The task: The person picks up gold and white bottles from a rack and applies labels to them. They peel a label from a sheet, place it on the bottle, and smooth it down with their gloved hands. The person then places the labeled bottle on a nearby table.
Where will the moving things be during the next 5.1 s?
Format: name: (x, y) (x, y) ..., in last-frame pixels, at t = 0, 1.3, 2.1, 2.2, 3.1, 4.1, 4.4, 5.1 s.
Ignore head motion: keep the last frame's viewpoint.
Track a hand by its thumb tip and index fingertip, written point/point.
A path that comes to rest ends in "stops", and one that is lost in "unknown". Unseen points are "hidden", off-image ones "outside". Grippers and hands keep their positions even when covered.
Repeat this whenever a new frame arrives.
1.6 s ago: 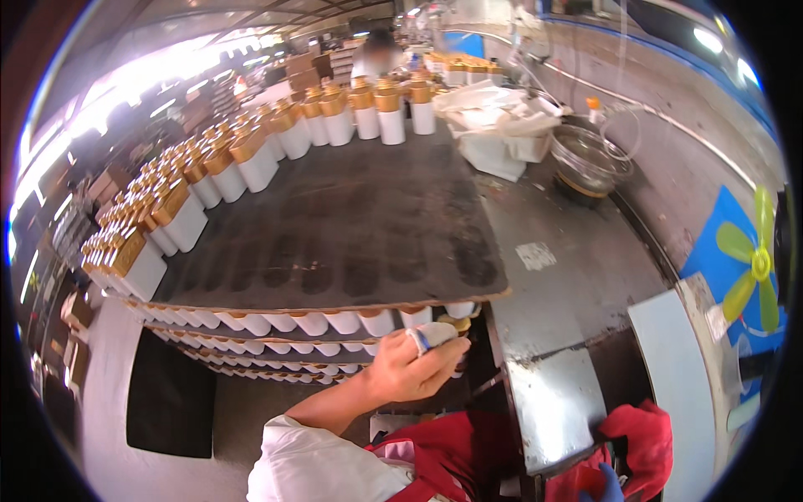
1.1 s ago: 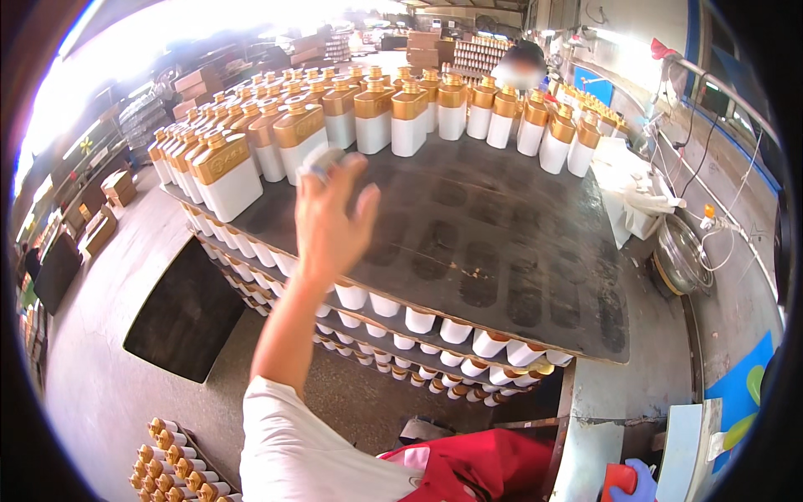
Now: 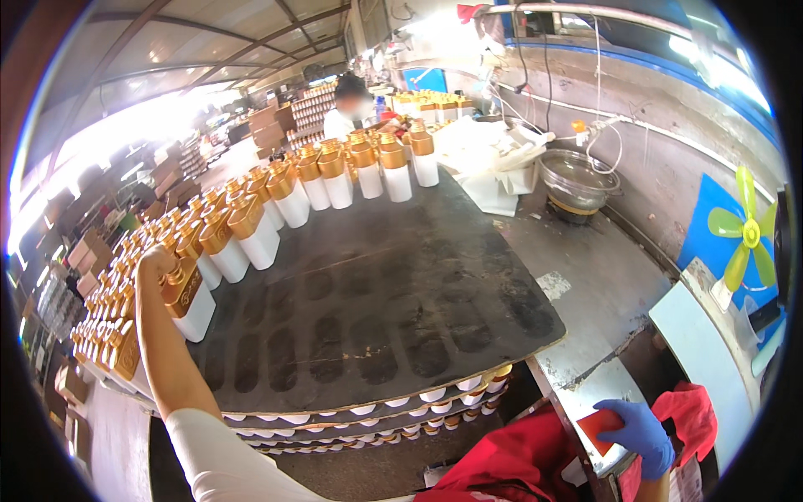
pair of gold and white bottles: (186, 296) (615, 288) (607, 300) stops
pair of gold and white bottles: (255, 232) (255, 232) (255, 232) (255, 233) (255, 235) (274, 237) (425, 234) (597, 356)
red plastic squeegee: (600, 429) (672, 489) hidden hidden (621, 413) (618, 429) (638, 453) outside
left hand: (171, 266)/(167, 266) (624, 259)/(617, 241) (381, 143)/(373, 135) (267, 174)/(255, 166) (236, 200)/(230, 200) (256, 200)/(253, 196) (402, 167)/(404, 157) (626, 340)/(629, 328)
right hand: (600, 438)/(600, 409) (665, 499)/(680, 473) (690, 433)/(691, 406) (676, 413)/(668, 398) (616, 429)/(627, 391) (615, 439)/(623, 408) (634, 464)/(647, 431) outside/(676, 490)

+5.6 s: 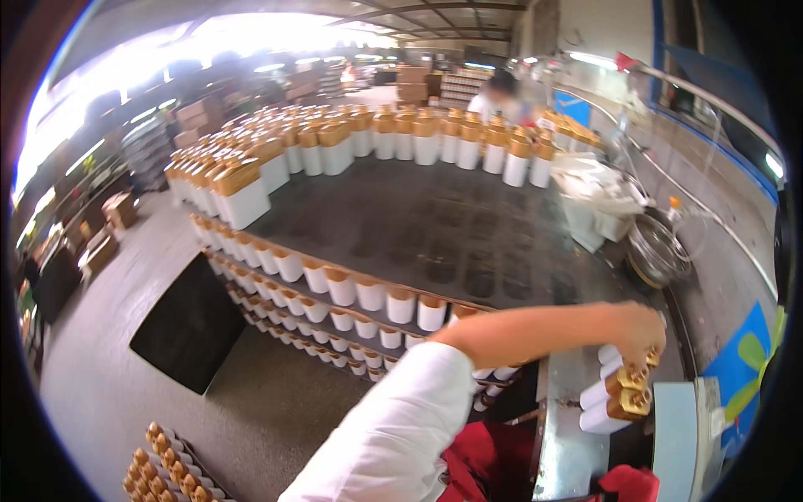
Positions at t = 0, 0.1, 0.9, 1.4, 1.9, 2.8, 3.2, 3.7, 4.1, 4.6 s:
pair of gold and white bottles: (614, 404) (635, 395) stops
gold and white bottle: (241, 193) (241, 193) (262, 195) (274, 196) (433, 239) (616, 461) (625, 466) outside outside outside
gold and white bottle: (220, 190) (220, 190) (239, 191) (295, 168) (474, 209) (643, 435) (638, 440) stops
red plastic squeegee: outside outside (575, 447) (582, 444) (655, 481) hidden outside outside outside outside
left hand: (637, 369)/(650, 356) (588, 269)/(597, 246) (252, 152)/(249, 155) (273, 164)/(266, 164) (418, 175)/(427, 158) (638, 434)/(640, 417) (641, 446)/(648, 432) (650, 487)/(647, 496) (684, 494)/(679, 499) outside/(627, 496)
right hand: outside outside/(635, 483) (560, 460)/(592, 421) (571, 455)/(598, 417) (646, 492)/(677, 459) unknown

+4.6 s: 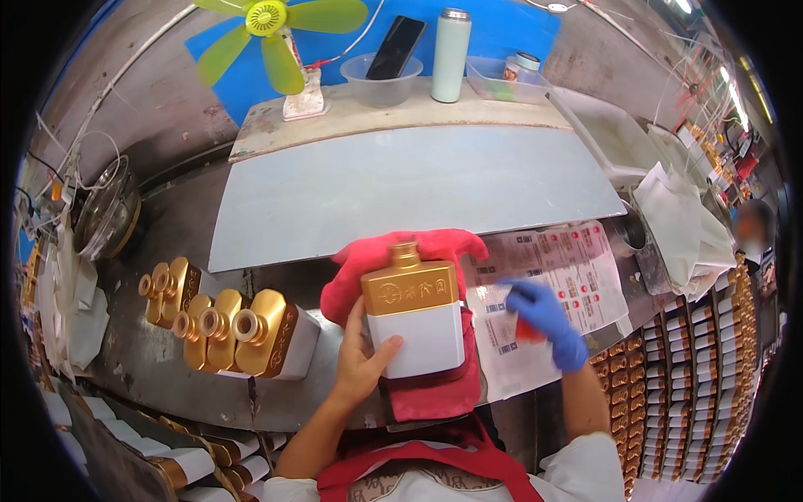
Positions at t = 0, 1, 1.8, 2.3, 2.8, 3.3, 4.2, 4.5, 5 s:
red plastic squeegee: (528, 329) (530, 342) (480, 401) (468, 379) (467, 362) (470, 372) (464, 368) stops
clear text and barcode label: (494, 296) (503, 300) (422, 391) (427, 352) (421, 348) (421, 349) (419, 341) stops
left hand: (399, 340)/(371, 293) (407, 336)/(385, 297) (433, 423)/(437, 370) (410, 347)/(397, 348) (370, 324)/(356, 306) (413, 341)/(369, 290) (422, 336)/(372, 287) (425, 333)/(373, 285) (427, 343)/(368, 284)
right hand: (508, 300)/(497, 283) (520, 311)/(525, 310) (445, 408)/(442, 395) (451, 342)/(456, 335) (458, 327)/(467, 311) (437, 343)/(456, 294) (436, 331)/(454, 296) stops

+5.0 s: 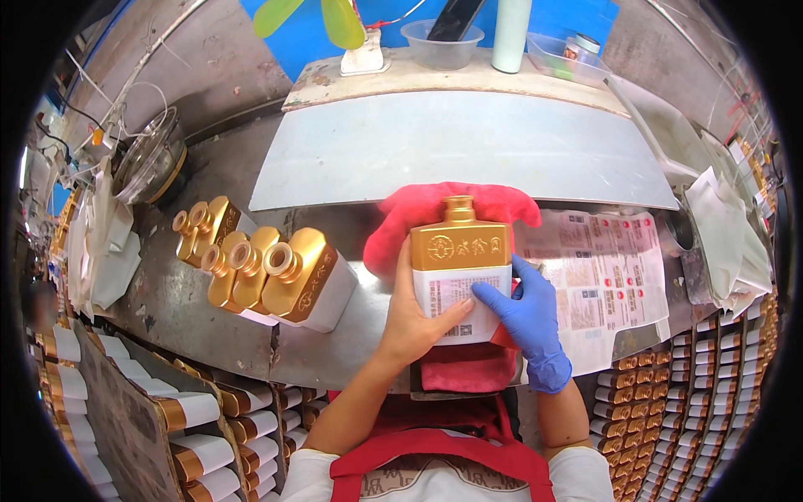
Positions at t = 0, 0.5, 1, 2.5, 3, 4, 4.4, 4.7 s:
left hand: (470, 303)/(415, 235) (465, 307)/(415, 234) (448, 294)/(413, 237) (462, 302)/(409, 227) (457, 278)/(408, 222) (456, 273)/(412, 221) (454, 268)/(414, 221) (450, 263)/(417, 217)
right hand: (479, 287)/(498, 259) (474, 294)/(498, 254) (473, 291)/(498, 255) (479, 270)/(495, 251) (474, 270)/(495, 250) (478, 278)/(494, 252) stops

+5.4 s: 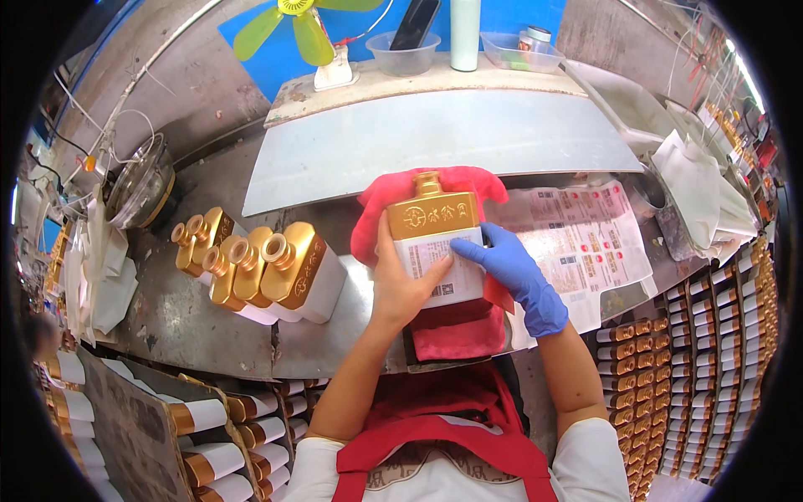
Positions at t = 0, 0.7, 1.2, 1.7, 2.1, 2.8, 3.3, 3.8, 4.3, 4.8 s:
gold and white bottle: (437, 246) (437, 249) (438, 248) (439, 247) (439, 249) (447, 251) (446, 256) (437, 259) (451, 260) (431, 256)
red plastic squeegee: (498, 292) (531, 266) (542, 269) (509, 252) (456, 329) (426, 322) (479, 332) (505, 187) (520, 308) (541, 325)
clear text and barcode label: (442, 267) (442, 271) (443, 271) (446, 271) (445, 273) (455, 274) (456, 282) (451, 281) hidden hidden
left hand: (444, 259)/(390, 212) (442, 258)/(398, 219) (432, 256)/(391, 213) (416, 257)/(390, 217) (409, 261)/(388, 221) (414, 322)/(399, 269) (442, 310)/(388, 251) (430, 314)/(368, 257) (451, 316)/(436, 265) (419, 305)/(402, 253)
right hand: (457, 248)/(462, 233) (547, 233)/(527, 235) (545, 258)/(553, 235) (510, 247)/(525, 227) (466, 336)/(456, 331) (437, 343)/(420, 329) (496, 346)/(479, 336) (504, 195)/(520, 171) (503, 274)/(500, 244) (527, 286)/(516, 267)

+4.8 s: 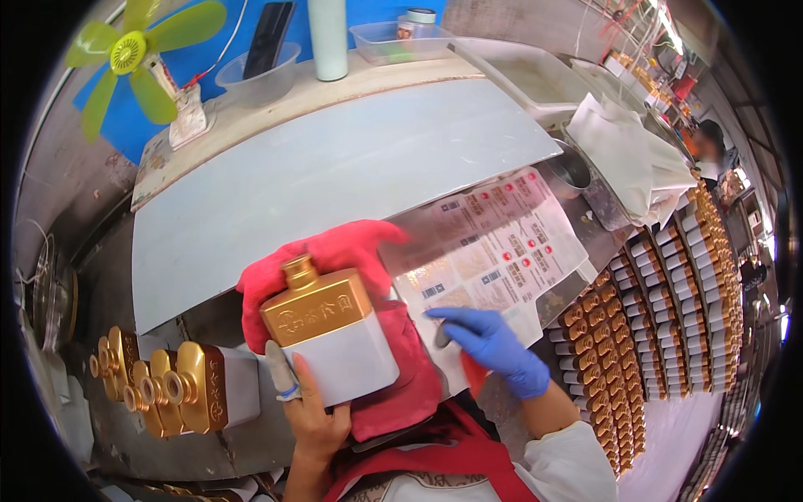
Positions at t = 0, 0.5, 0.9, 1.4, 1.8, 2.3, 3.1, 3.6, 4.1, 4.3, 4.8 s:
red plastic squeegee: (474, 370) (557, 244) (565, 253) (559, 259) (570, 261) (563, 254) (584, 287) (585, 278) (602, 226) (586, 193) (602, 196)
small label with red emblem: (545, 257) (545, 257) (545, 257) (545, 257) (549, 226) (552, 226) (571, 256) (572, 243) (585, 188) (565, 168) (570, 159)
right hand: (448, 332)/(429, 314) (555, 213)/(564, 206) (550, 225)/(560, 215) (538, 237)/(557, 217) (549, 242)/(567, 222) (542, 232)/(560, 214) (567, 260)/(583, 245) (574, 249)/(584, 251) (596, 189)/(596, 186) (571, 170)/(574, 168) (590, 164)/(594, 163)

